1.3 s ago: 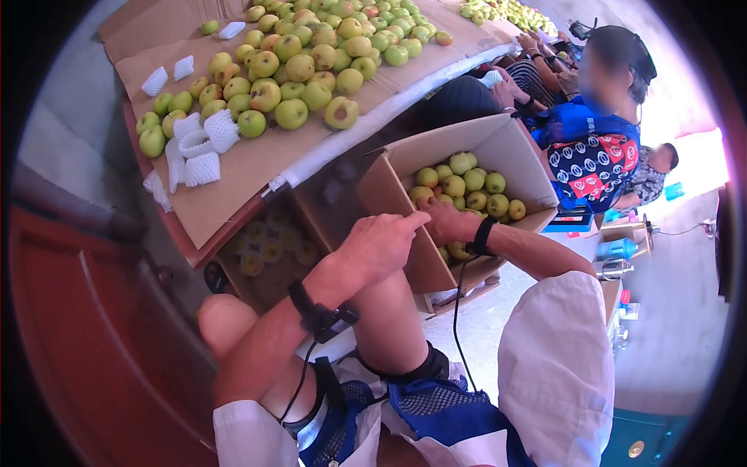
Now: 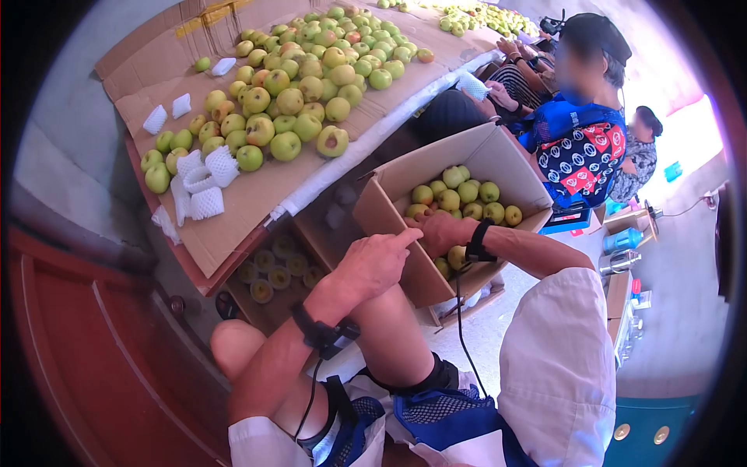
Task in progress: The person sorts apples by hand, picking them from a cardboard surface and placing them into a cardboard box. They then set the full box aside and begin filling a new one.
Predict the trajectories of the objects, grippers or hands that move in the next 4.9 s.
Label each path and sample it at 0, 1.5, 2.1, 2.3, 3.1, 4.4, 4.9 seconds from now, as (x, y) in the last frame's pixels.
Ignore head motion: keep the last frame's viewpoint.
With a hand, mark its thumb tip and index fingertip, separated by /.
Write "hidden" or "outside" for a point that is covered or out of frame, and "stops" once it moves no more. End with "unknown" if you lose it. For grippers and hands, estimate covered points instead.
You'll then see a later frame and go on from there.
green apple: hidden (417, 241) (420, 168) (311, 146) (221, 108) stops
right hand: (430, 261)/(401, 220) (424, 256)/(404, 230) (424, 191)/(401, 150) (324, 165)/(293, 131) (255, 87)/(238, 75) (449, 211)/(441, 181) (445, 200)/(442, 183)

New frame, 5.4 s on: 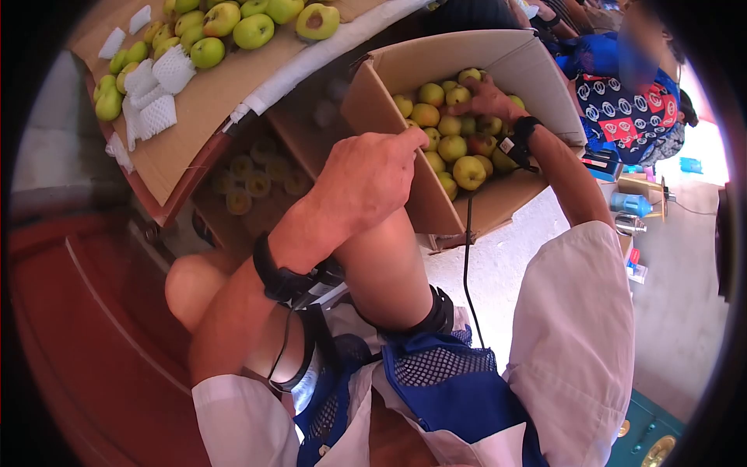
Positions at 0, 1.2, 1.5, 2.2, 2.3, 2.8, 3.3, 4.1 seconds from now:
pair of yellow-green apples: (465, 89) (477, 81) (495, 75) outside outside (129, 43) (136, 44) hidden
left hand: (410, 156)/(418, 143) (407, 155)/(416, 146) (404, 155)/(415, 146) (402, 162)/(412, 152) (403, 161)/(413, 150) (392, 165)/(398, 148) (378, 179)/(371, 173) (369, 175)/(374, 167)
right hand: (451, 113)/(461, 86) (471, 111)/(481, 79) (491, 110)/(498, 73) (246, 9)/outside (210, 15)/outside (145, 55)/(133, 34) (145, 58)/(136, 32) outside

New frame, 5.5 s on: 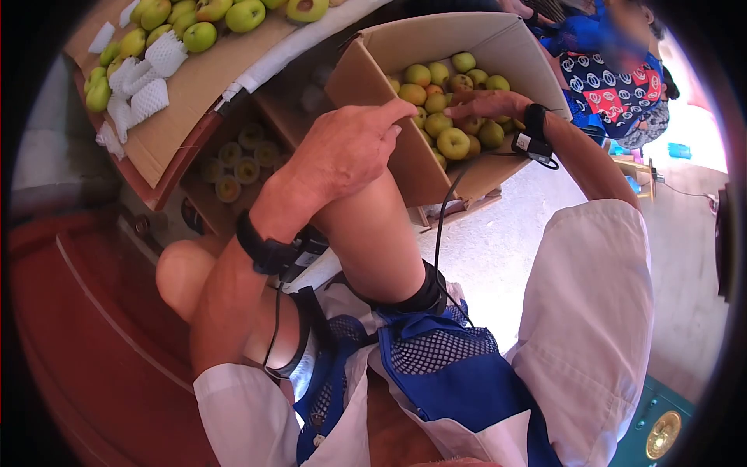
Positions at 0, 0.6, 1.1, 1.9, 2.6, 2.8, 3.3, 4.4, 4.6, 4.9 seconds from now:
three red-green apples: (446, 131) (443, 129) (443, 127) (439, 130) (442, 125) (441, 126) (441, 120) (463, 128) (464, 125) (463, 134)
left hand: (393, 129)/(408, 110) (396, 126)/(407, 108) (396, 128)/(407, 108) (397, 132)/(409, 113) (399, 137)/(408, 117) (401, 137)/(408, 119) (403, 136)/(410, 124) (391, 138)/(397, 127) stops
right hand: (447, 115)/(456, 111) (433, 142)/(429, 106) (449, 145)/(430, 105) (430, 141)/(428, 105) (430, 135)/(428, 107) (427, 133)/(425, 109) (424, 125)/(418, 110) (413, 130)/(410, 120) (407, 130)/(404, 118) (406, 131)/(403, 117)

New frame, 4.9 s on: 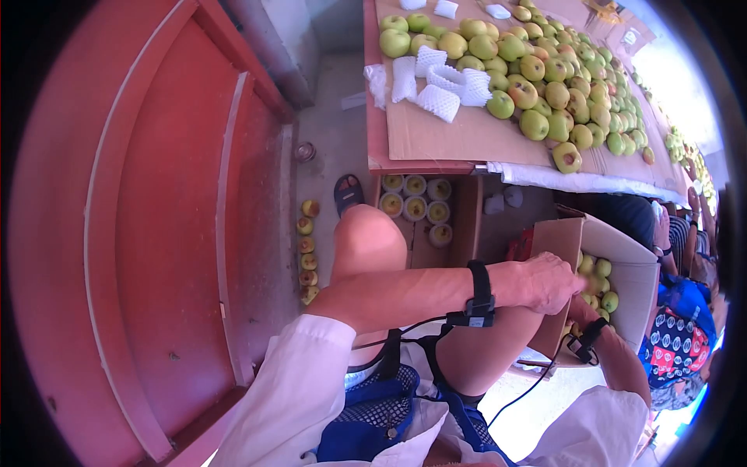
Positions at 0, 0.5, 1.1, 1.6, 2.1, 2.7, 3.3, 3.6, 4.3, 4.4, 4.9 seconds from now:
three red-green apples: (572, 320) (568, 317) (580, 297) (623, 292) (661, 201) (611, 79) (598, 72) (589, 67) (589, 64) (589, 64) hidden
left hand: (558, 294)/(564, 289) (559, 292)/(566, 287) (567, 292)/(568, 290) (565, 292)/(570, 289) (564, 291)/(572, 288) (549, 292)/(558, 286) (542, 296)/(550, 289) (542, 296)/(550, 290) (542, 292)/(547, 288) (543, 291)/(548, 288) (556, 288)/(558, 286)
right hand: (545, 291)/(547, 278) (548, 292)/(551, 277) (571, 282)/(569, 266) (638, 283)/(629, 271) (675, 184)/(661, 173) (614, 63)/(611, 66) (603, 55)/(609, 59) (582, 52)/(599, 60) (596, 55)/(602, 70) (610, 68)/(613, 79) (637, 249)/(630, 244)

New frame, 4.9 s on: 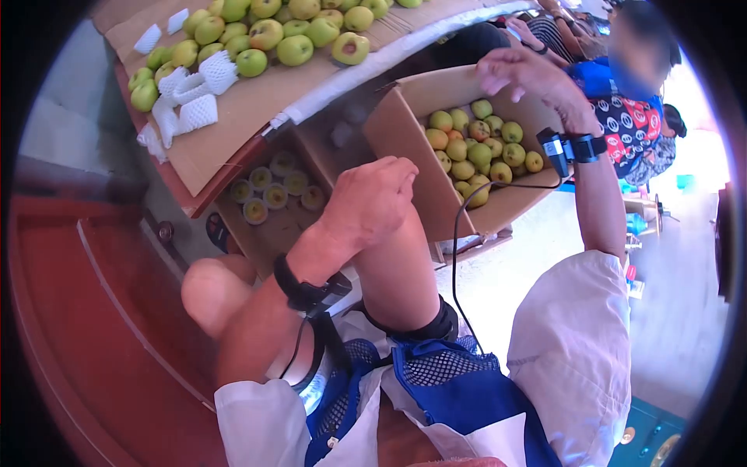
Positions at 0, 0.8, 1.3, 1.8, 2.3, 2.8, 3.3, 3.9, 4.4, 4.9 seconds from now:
yellow-green apple: hidden (441, 120) (443, 119) (461, 124) (466, 56) (232, 12) (212, 41) (234, 26) hidden hidden
right hand: (486, 71)/(477, 71) (426, 126)/(457, 107) (432, 124)/(459, 104) (452, 129)/(458, 110) (459, 57)/(457, 49) (227, 24)/(228, 10) (207, 40)/(234, 27) (281, 3)/outside (467, 117)/(456, 106) (437, 153)/(432, 127)

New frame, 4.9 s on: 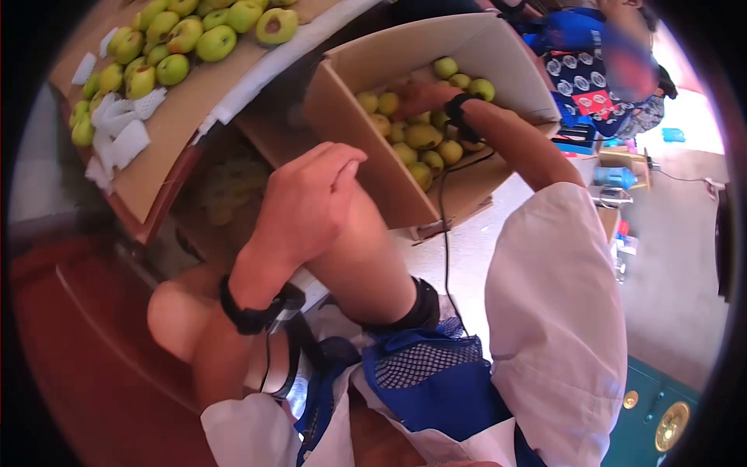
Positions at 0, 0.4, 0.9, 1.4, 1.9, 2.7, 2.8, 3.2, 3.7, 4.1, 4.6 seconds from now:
pair of yellowish apples: (411, 103) (399, 101) (397, 104) (399, 108) (401, 108) (344, 28) (286, 42) (202, 79) (181, 95) (174, 91) (172, 96)
left hand: (352, 165)/(361, 158) (350, 167)/(358, 161) (355, 163)/(365, 156) (355, 163)/(365, 156) (358, 163)/(367, 157) (352, 176)/(361, 166) (350, 174)/(359, 165) (346, 175)/(351, 169) (344, 177)/(345, 178) (341, 177)/(341, 178) (341, 176)/(347, 172)
right hand: (396, 123)/(390, 94) (390, 114)/(386, 90) (391, 112)/(386, 95) (387, 116)/(386, 95) (386, 116)/(385, 92) (323, 44)/(303, 17) (261, 61)/(253, 32) (188, 102)/(183, 71) (187, 111)/(162, 84) (179, 84)/(161, 58) (172, 21)/(175, 1)

